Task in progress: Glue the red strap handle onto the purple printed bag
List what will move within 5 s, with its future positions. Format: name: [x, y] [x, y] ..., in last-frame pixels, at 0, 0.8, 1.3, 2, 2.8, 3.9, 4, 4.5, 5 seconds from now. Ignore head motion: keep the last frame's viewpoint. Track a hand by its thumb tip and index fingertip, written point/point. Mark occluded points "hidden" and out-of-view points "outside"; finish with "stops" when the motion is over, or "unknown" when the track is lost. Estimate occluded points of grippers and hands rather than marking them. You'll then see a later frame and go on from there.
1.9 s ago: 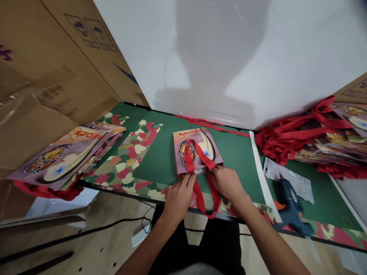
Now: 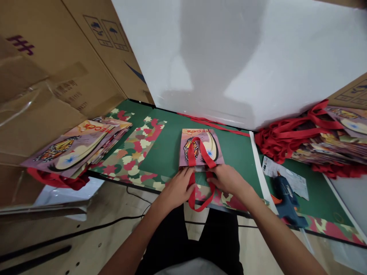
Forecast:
blue hot glue gun: [286, 199] [286, 199] [286, 199] [286, 199] [284, 189] [299, 207] [270, 201] [249, 208] [244, 209]
left hand: [194, 182]/[196, 172] [193, 169]/[191, 168] [196, 170]/[190, 157] [194, 168]/[197, 154] [197, 167]/[197, 148] [203, 169]/[204, 143] [202, 167]/[203, 143] [196, 166]/[198, 147] [189, 161]/[188, 147]
right hand: [210, 179]/[212, 177] [208, 168]/[211, 175] [214, 171]/[211, 169] [218, 145]/[215, 140] [276, 193]/[272, 208] [285, 227]/[279, 202] [258, 219]/[252, 203] [241, 223]/[231, 217] [238, 229]/[229, 221]

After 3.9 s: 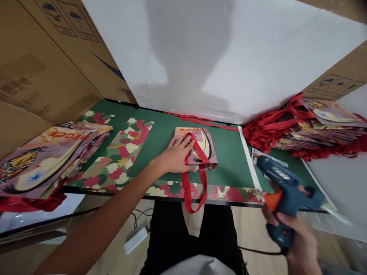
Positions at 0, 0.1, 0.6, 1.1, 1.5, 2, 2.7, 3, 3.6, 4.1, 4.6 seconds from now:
blue hot glue gun: [288, 191] [265, 190] [248, 199] [244, 200] [235, 186] [220, 175] [211, 172] [210, 172] [218, 173] [214, 175] [221, 183]
left hand: [198, 168]/[196, 142] [197, 166]/[195, 142] [191, 166]/[192, 147] [183, 162]/[181, 148] [191, 165]/[188, 151] [190, 171]/[189, 152] [191, 172]/[187, 153] [191, 172]/[185, 151] stops
right hand: [279, 211]/[271, 190] [255, 209]/[248, 194] [240, 215]/[230, 211] [238, 222]/[229, 215] [225, 204]/[222, 212] [218, 187]/[216, 188] [210, 185]/[208, 183] [208, 185]/[206, 188] [218, 185]/[222, 192] [216, 187]/[225, 193] [221, 195]/[224, 196]

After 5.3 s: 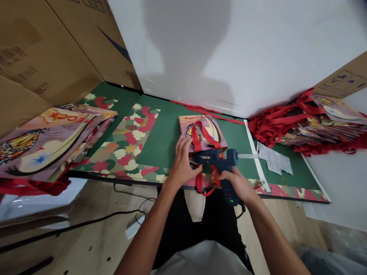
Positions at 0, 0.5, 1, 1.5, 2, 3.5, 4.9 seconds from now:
blue hot glue gun: [220, 163] [223, 162] [238, 161] [242, 165] [231, 165] [229, 158] [282, 178]
right hand: [219, 174]/[220, 174] [221, 174]/[224, 176] [233, 174]/[235, 181] [234, 178]/[234, 181] [228, 176]/[228, 176] [226, 170]/[228, 175] [284, 186]/[275, 178]

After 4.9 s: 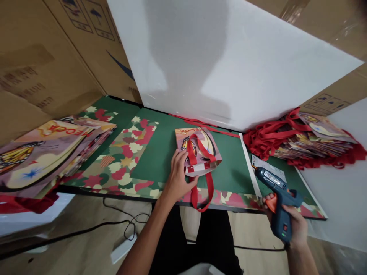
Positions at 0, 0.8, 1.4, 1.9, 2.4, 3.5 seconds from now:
blue hot glue gun: [279, 195] [276, 186] stops
left hand: [195, 173]/[189, 152] [193, 169]/[188, 151] [190, 176]/[197, 164] [196, 178]/[197, 165] stops
right hand: [281, 203]/[272, 195] [206, 181]/[203, 166] [198, 179]/[198, 163] [208, 169]/[207, 170] [298, 212]/[295, 208] [199, 178]/[200, 164]

